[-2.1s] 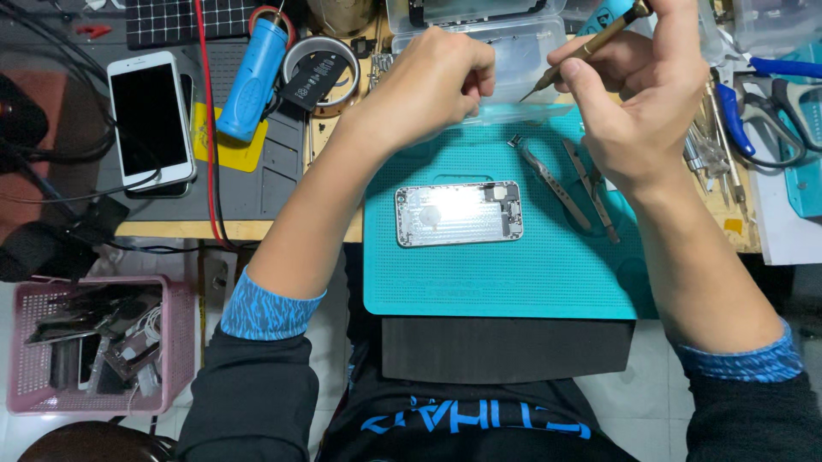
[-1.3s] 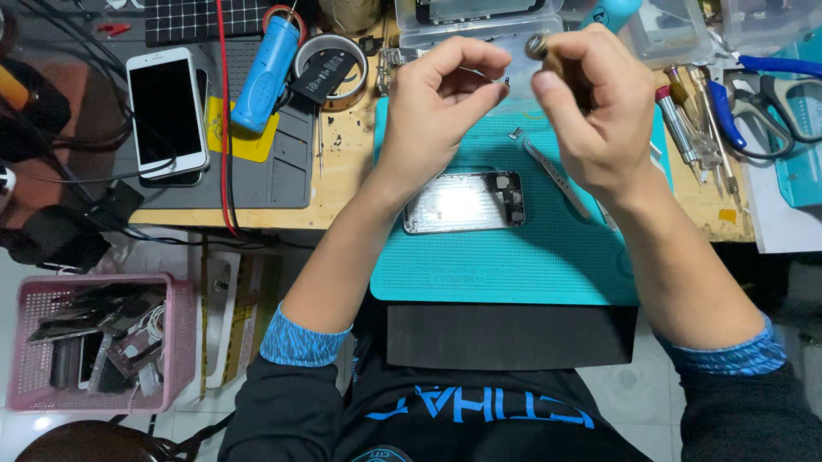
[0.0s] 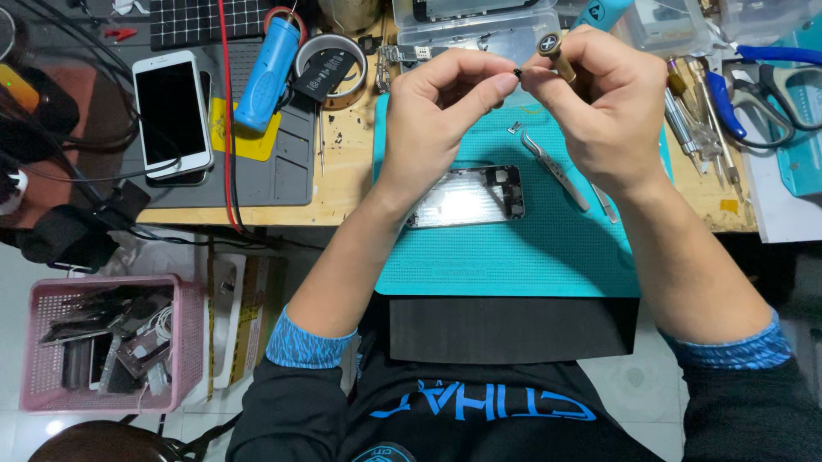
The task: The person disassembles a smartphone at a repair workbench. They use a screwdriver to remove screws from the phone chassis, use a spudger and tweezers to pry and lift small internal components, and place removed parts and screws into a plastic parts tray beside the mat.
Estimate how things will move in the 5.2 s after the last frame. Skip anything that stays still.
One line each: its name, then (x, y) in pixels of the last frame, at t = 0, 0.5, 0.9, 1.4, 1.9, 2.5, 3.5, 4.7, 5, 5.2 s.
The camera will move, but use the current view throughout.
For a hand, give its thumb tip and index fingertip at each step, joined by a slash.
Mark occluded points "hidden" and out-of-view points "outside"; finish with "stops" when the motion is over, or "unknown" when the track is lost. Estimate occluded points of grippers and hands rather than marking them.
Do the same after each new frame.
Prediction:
brass precision screwdriver: (560, 60) (558, 67) (559, 71) (550, 95) (545, 104) (545, 105) (520, 42) (600, 21) (576, 31) (554, 43)
small black phone component: (518, 74) (521, 79) (522, 99) (514, 121) (510, 125) (512, 121) (500, 54) (474, 85) stops
phone logic board: (426, 53) (426, 53) (426, 53) (426, 53) (426, 53) (426, 53) (426, 53) hidden hidden (467, 57)
left hand: (506, 85)/(510, 69) (510, 88)/(512, 79) (497, 98)/(507, 100) (489, 121)/(499, 125) (494, 124)/(502, 125) (498, 122)/(502, 122) (422, 78)/(423, 70) (455, 71)/(461, 62) (459, 71)/(461, 63) (464, 74)/(463, 64)
right hand: (531, 74)/(539, 84) (533, 78)/(537, 81) (538, 91)/(534, 96) (534, 115)/(525, 118) (523, 124)/(522, 122) (522, 125)/(523, 116) (512, 67)/(509, 43) (596, 28)/(580, 32) (555, 39)/(548, 31) (532, 53)/(526, 41)

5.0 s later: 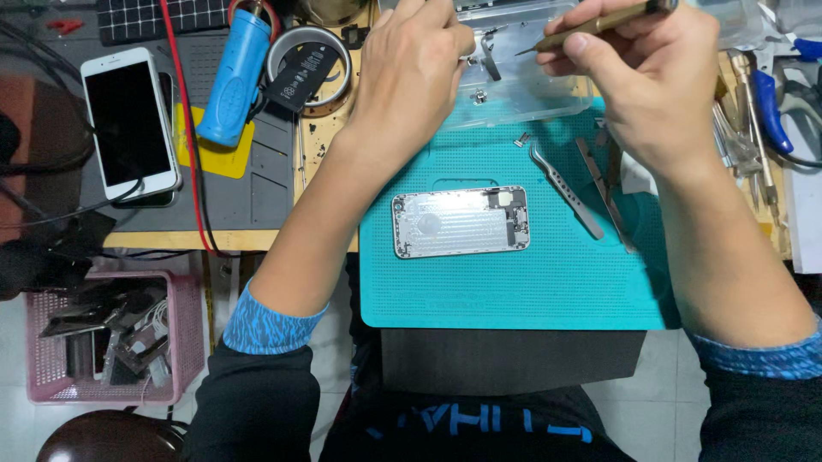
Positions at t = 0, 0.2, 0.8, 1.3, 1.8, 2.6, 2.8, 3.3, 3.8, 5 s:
brass precision screwdriver: (601, 24) (574, 39) (602, 16) (648, 23) (655, 24) (618, 33) (628, 38) (627, 133) (626, 159) (643, 166)
phone logic board: hidden (469, 54) (466, 47) hidden hidden hidden (422, 59) stops
left hand: (461, 62)/(463, 54) (467, 66)/(465, 54) (449, 42)/(451, 33) (475, 54)/(463, 38) (489, 68)/(475, 59) (485, 80)/(490, 58) (504, 103)/(502, 72) (523, 178)/(522, 156) (516, 196)/(515, 177) (510, 187)/(509, 179)
right hand: (574, 33)/(567, 24) (546, 51)/(540, 36) (585, 28)/(571, 19) (640, 36)/(626, 32) (640, 41)/(629, 37) (595, 40)/(592, 34) (612, 40)/(606, 35) (605, 139)/(609, 118) (604, 168)/(613, 145) (618, 174)/(636, 145)

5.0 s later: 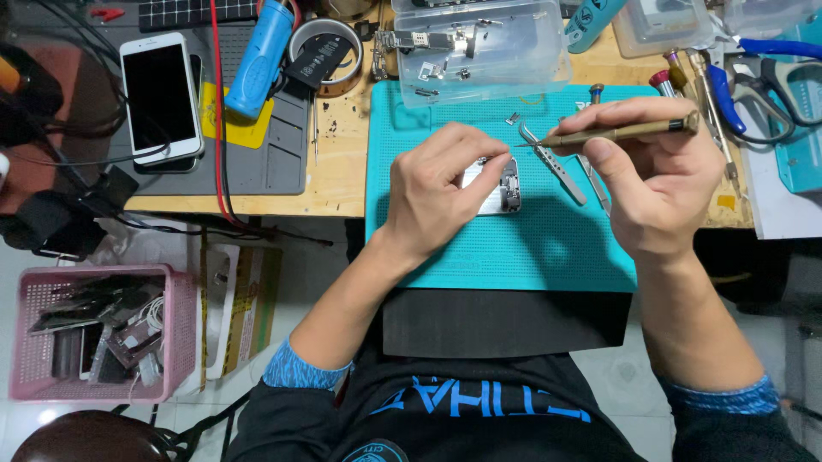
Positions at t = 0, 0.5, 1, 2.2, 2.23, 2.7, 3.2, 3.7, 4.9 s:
brass precision screwdriver: (616, 132) (605, 131) (602, 135) (570, 135) (571, 136) (580, 142) (579, 154) (554, 179) (538, 185)
left hand: (503, 158)/(502, 151) (506, 160)/(506, 152) (509, 161)/(509, 154) (502, 157)/(500, 153) (503, 157)/(500, 152) (480, 182)/(502, 150) (472, 189)/(506, 161) (478, 203)/(515, 173) (481, 198)/(513, 170)
right hand: (596, 141)/(609, 112) (582, 143)/(662, 74) (579, 147)/(654, 84) (552, 143)/(605, 85) (552, 142)/(603, 85) (566, 148)/(616, 98) (564, 159)/(607, 110) (540, 190)/(556, 139) (523, 195)/(529, 151)

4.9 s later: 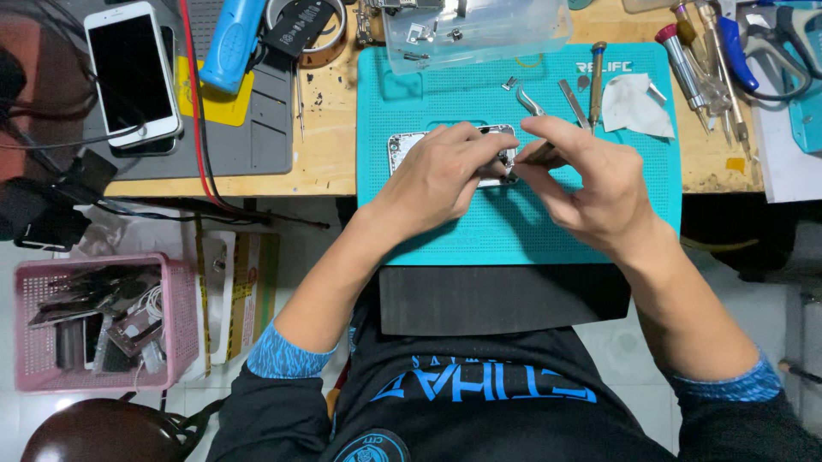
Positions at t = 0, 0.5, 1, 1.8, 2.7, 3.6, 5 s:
brass precision screwdriver: (537, 154) (526, 152) (531, 150) (532, 142) (519, 153) (572, 132) (611, 127)
left hand: (478, 172)/(511, 140) (473, 170)/(512, 138) (477, 172)/(514, 133) (474, 170)/(514, 133) (473, 169)/(506, 137) (476, 177)/(514, 146) (488, 195)/(492, 126)
right hand: (522, 166)/(528, 118) (519, 168)/(515, 118) (534, 166)/(527, 114) (520, 166)/(522, 111) (526, 169)/(511, 122) (564, 148)/(601, 84) (592, 132)/(609, 111)

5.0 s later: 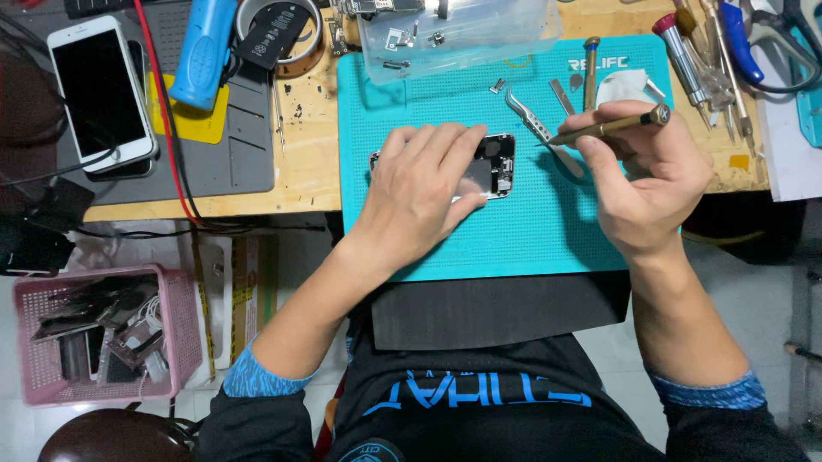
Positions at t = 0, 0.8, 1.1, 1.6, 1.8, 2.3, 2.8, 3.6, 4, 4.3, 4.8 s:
brass precision screwdriver: (606, 127) (608, 127) (606, 127) (611, 122) (615, 123) (612, 123) (608, 125) (590, 101) (576, 110) (574, 100) (555, 147)
silver phone chassis: (452, 171) (451, 169) (450, 166) (446, 170) (443, 170) (443, 170) (443, 170) (443, 169) (464, 157) (484, 137) (489, 139)
left hand: (480, 201)/(481, 131) (478, 200)/(480, 132) (478, 200)/(481, 128) (475, 203)/(493, 136) (476, 203)/(500, 141) (478, 199)/(500, 149) (478, 198)/(501, 144) (479, 191)/(511, 96) (508, 180)/(516, 75) (530, 156)/(519, 63) (490, 117)/(491, 96)
right hand: (587, 133)/(604, 111) (590, 137)/(606, 119) (589, 136)/(604, 118) (588, 133)/(600, 115) (590, 133)/(601, 115) (591, 132)/(604, 117) (587, 134)/(601, 118) (573, 120)/(571, 114) (529, 131)/(540, 118) (537, 106)/(551, 102) (518, 116)/(516, 95)

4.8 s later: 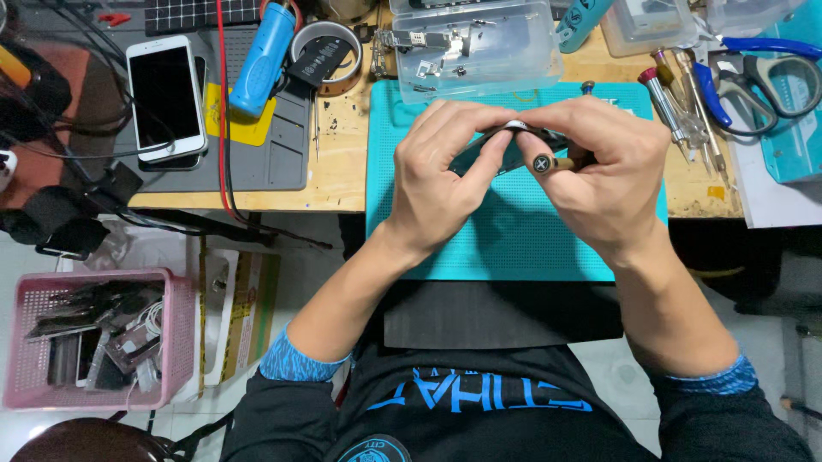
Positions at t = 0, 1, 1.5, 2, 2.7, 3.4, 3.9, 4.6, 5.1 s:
brass precision screwdriver: (557, 164) (549, 163) (551, 161) (545, 167) (546, 166) (547, 164) (547, 166) (543, 159) (581, 140)
silver phone chassis: (501, 154) (496, 149) (499, 148) (496, 150) (497, 149) (493, 148) (494, 150) (494, 147) (473, 148)
left hand: (502, 136)/(505, 117) (497, 128)/(498, 118) (499, 124)/(499, 115) (496, 126)/(496, 116) (496, 129)/(497, 116) (493, 143)/(488, 117) (489, 141)/(488, 120) (494, 126)/(487, 106) (456, 155)/(460, 125)
right hand: (526, 138)/(525, 119) (516, 132)/(518, 113) (517, 129)/(524, 117) (513, 132)/(523, 119) (515, 131)/(522, 120) (515, 127)/(524, 114) (510, 125)/(520, 112) (512, 118)/(515, 105) (543, 120)/(546, 103)

